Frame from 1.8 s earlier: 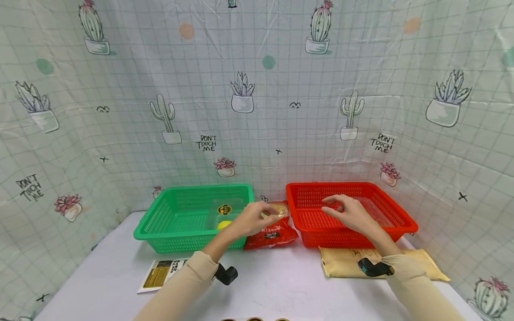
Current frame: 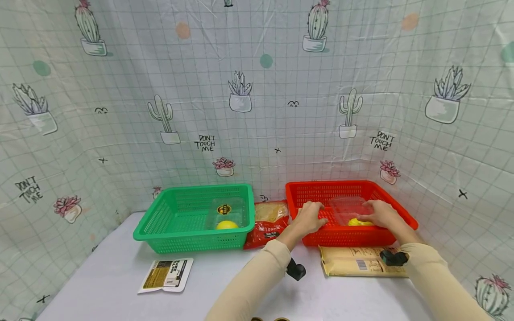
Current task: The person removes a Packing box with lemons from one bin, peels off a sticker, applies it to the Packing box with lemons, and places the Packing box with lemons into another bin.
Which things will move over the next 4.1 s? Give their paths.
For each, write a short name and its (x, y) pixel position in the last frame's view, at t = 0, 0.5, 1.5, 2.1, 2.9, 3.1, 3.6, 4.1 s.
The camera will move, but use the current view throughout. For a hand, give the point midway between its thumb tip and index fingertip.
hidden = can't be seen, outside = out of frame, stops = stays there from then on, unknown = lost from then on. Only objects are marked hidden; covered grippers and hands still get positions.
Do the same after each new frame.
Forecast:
clear plastic box with a lemon: (351, 213) (333, 213) (332, 212) (333, 208) (333, 202) (331, 201) (331, 208) (325, 218)
left hand: (326, 214) (326, 216) (326, 218) (325, 210) (319, 199) (317, 198) (312, 201) (303, 211)
right hand: (360, 211) (343, 215) (343, 212) (344, 205) (346, 194) (345, 190) (344, 184) (335, 190)

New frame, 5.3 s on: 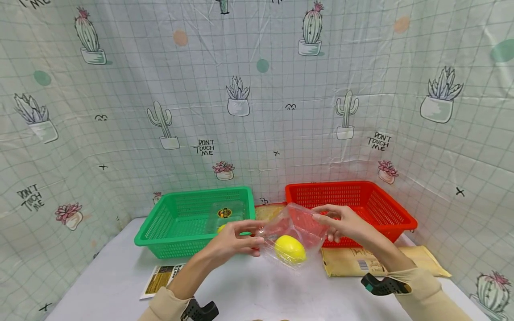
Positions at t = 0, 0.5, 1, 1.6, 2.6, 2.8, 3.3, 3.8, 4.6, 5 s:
clear plastic box with a lemon: (292, 236) (280, 249) (273, 257) (270, 263) (269, 272) stops
left hand: (267, 231) (251, 238) (243, 241) (242, 246) (244, 253) (244, 252) (244, 249) (244, 254) (271, 319) outside
right hand: (314, 214) (304, 229) (299, 241) (297, 254) (298, 263) (299, 263) (299, 262) (305, 275) (297, 318) outside

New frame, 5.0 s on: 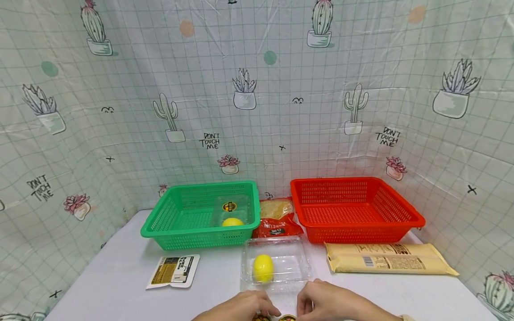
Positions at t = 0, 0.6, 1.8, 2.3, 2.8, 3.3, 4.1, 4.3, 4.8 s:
round black and yellow sticker: (288, 318) (287, 319) (289, 298) (280, 269) (277, 256) (274, 250) stops
left hand: outside outside (279, 316) (278, 268) (271, 251) (272, 245) stops
right hand: (301, 319) outside (300, 293) (295, 269) (287, 251) (281, 248) stops

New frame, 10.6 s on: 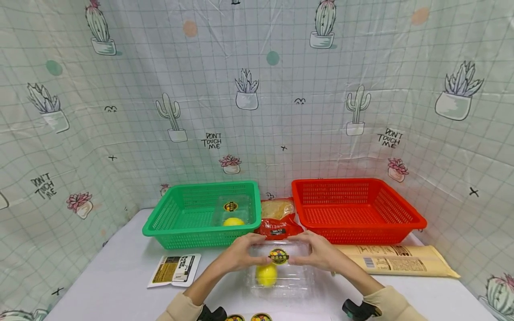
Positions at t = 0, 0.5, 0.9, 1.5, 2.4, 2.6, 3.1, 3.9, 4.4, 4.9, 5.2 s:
clear plastic box with a lemon: (279, 268) (277, 268) (275, 269) (274, 272) (275, 269) (274, 263) (270, 248) (245, 228) (231, 220) (217, 208) (211, 204)
round black and yellow sticker: (279, 256) (279, 257) (275, 258) (275, 259) (275, 257) (274, 251) (270, 238) (241, 219) (227, 208) (213, 199) (207, 193)
left hand: (270, 247) (258, 246) (254, 247) (250, 248) (249, 246) (248, 241) (242, 229) (222, 219) (209, 215) (199, 206) (194, 201)
right hand: (290, 248) (304, 253) (306, 265) (307, 273) (307, 267) (308, 262) (304, 246) (280, 215) (262, 198) (241, 191) (233, 187)

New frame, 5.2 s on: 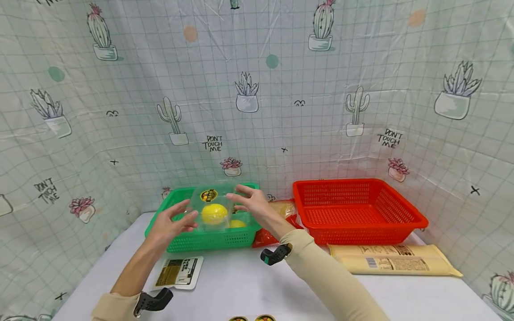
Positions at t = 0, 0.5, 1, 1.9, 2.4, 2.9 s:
clear plastic box with a lemon: (213, 206) (205, 204) (200, 209) (194, 215) stops
round black and yellow sticker: (209, 195) (202, 193) (196, 200) (190, 209) (192, 212) (192, 213)
left hand: (195, 204) (189, 201) (186, 208) (181, 217) stops
right hand: (234, 189) (224, 194) (215, 208) (210, 216) (211, 219) (211, 221)

